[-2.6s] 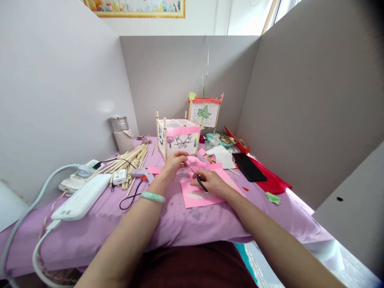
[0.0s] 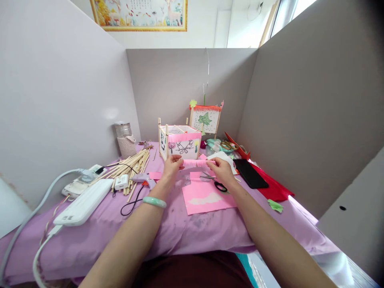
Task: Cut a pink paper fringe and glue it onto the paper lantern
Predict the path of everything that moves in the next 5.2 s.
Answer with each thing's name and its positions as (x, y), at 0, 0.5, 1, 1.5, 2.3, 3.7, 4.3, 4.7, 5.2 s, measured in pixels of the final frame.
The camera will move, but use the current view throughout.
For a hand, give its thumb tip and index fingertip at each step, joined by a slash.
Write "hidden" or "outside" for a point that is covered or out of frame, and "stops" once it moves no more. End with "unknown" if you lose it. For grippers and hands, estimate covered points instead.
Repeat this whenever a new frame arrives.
left hand: (184, 161)/(181, 157) (180, 159)/(182, 158) (195, 166)/(191, 168) (188, 159)/(189, 160) (193, 161)/(195, 160) (195, 164)/(191, 163) (190, 158)/(189, 158) (189, 162)/(187, 162) (188, 159)/(186, 161)
right hand: (208, 162)/(207, 164) (212, 160)/(211, 167) (208, 161)/(208, 168) (212, 158)/(211, 164) (205, 164)/(206, 164) (198, 168)/(201, 170) (197, 173)/(202, 179) (201, 168)/(206, 173) (204, 166)/(206, 170)

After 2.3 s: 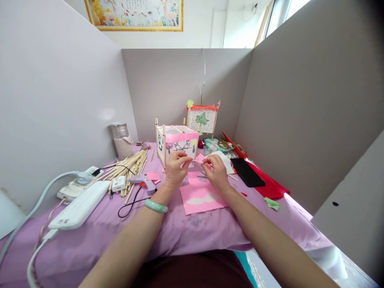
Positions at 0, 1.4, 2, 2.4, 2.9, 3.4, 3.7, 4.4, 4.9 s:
pink paper fringe strip: (197, 160) (191, 167) (189, 167) (191, 165) (191, 165) (191, 166) stops
left hand: (191, 161)/(193, 160) (193, 164)/(189, 164) (188, 159)/(187, 158) (187, 162)/(185, 162) (186, 159)/(183, 162) (184, 160)/(182, 162) (184, 160)/(181, 162) (184, 161)/(181, 161) (184, 165)/(182, 163)
right hand: (202, 164)/(204, 164) (196, 168)/(198, 170) (195, 173)/(200, 179) (199, 168)/(204, 173) (202, 166)/(204, 169) (202, 166)/(205, 169) (202, 165)/(206, 170) (202, 166)/(206, 171) (203, 169)/(204, 171)

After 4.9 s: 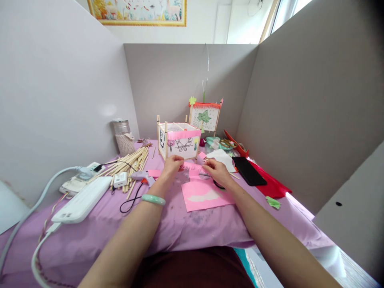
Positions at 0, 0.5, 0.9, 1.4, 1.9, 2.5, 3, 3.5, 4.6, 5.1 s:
left hand: (185, 163)/(184, 160) (182, 164)/(183, 159) (181, 165)/(182, 159) (182, 165)/(182, 159) (187, 163)/(184, 160) (187, 162)/(186, 162) (189, 162)/(186, 163) (194, 166)/(191, 164) (187, 168)/(186, 163) unknown

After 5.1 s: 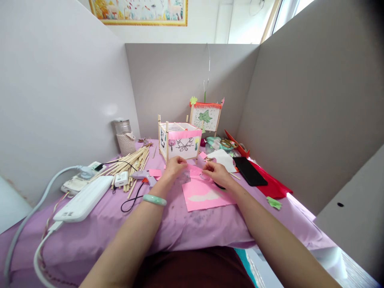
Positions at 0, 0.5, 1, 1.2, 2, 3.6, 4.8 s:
pink paper fringe strip: (194, 170) (195, 168) (195, 168) (195, 171) (195, 179) hidden (186, 184)
lavender hot glue gun: (143, 175) (143, 175) (143, 175) (143, 175) (143, 175) (132, 172) (210, 146)
right hand: (204, 172)/(205, 173) (205, 170)/(205, 172) (204, 170)/(205, 172) (205, 172)/(204, 174) (198, 178)/(200, 180) (146, 169)/(152, 171) (202, 155)/(201, 152)

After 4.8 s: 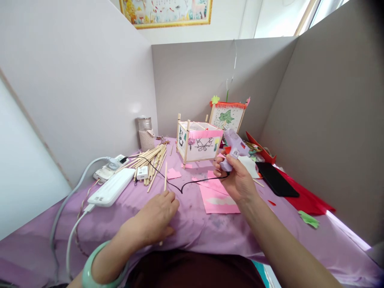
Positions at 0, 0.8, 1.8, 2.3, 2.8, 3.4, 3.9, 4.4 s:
pink paper fringe strip: (208, 183) (208, 183) (208, 183) (208, 183) (208, 183) (205, 183) (202, 183) (200, 184)
lavender hot glue gun: (234, 147) (258, 124) (250, 139) (240, 150) (237, 158) (223, 168) (212, 175) (208, 177)
wooden stick: (164, 197) (158, 202) (159, 175) hidden hidden hidden hidden hidden
left hand: (173, 227)/(174, 216) (157, 202)/(159, 203) (159, 182)/(159, 185) (161, 179)/(163, 180) (192, 176)/(195, 175) (191, 180)/(193, 179) stops
right hand: (226, 156)/(224, 153) (240, 132)/(241, 134) (232, 149)/(234, 149) (225, 159)/(227, 158) (229, 166)/(230, 174) (218, 173)/(214, 178) (207, 174)/(208, 188) (202, 177)/(208, 191)

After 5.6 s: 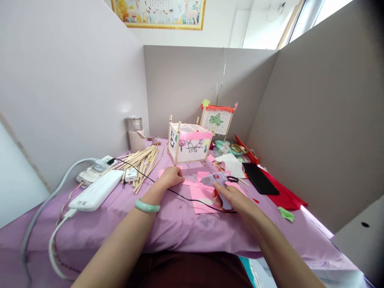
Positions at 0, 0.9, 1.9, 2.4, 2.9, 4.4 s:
lavender hot glue gun: (217, 182) (235, 193) (229, 194) (157, 182) (155, 180) (145, 185)
left hand: (182, 180)/(182, 181) (182, 180)/(182, 181) (182, 178)/(182, 179) (161, 144)/(159, 146) (157, 148)/(155, 148) (180, 170)/(180, 174)
right hand: (212, 182)/(215, 197) (226, 187)/(227, 208) (218, 196)/(225, 211) (151, 180)/(165, 177) (154, 185)/(158, 179) (201, 184)/(199, 188)

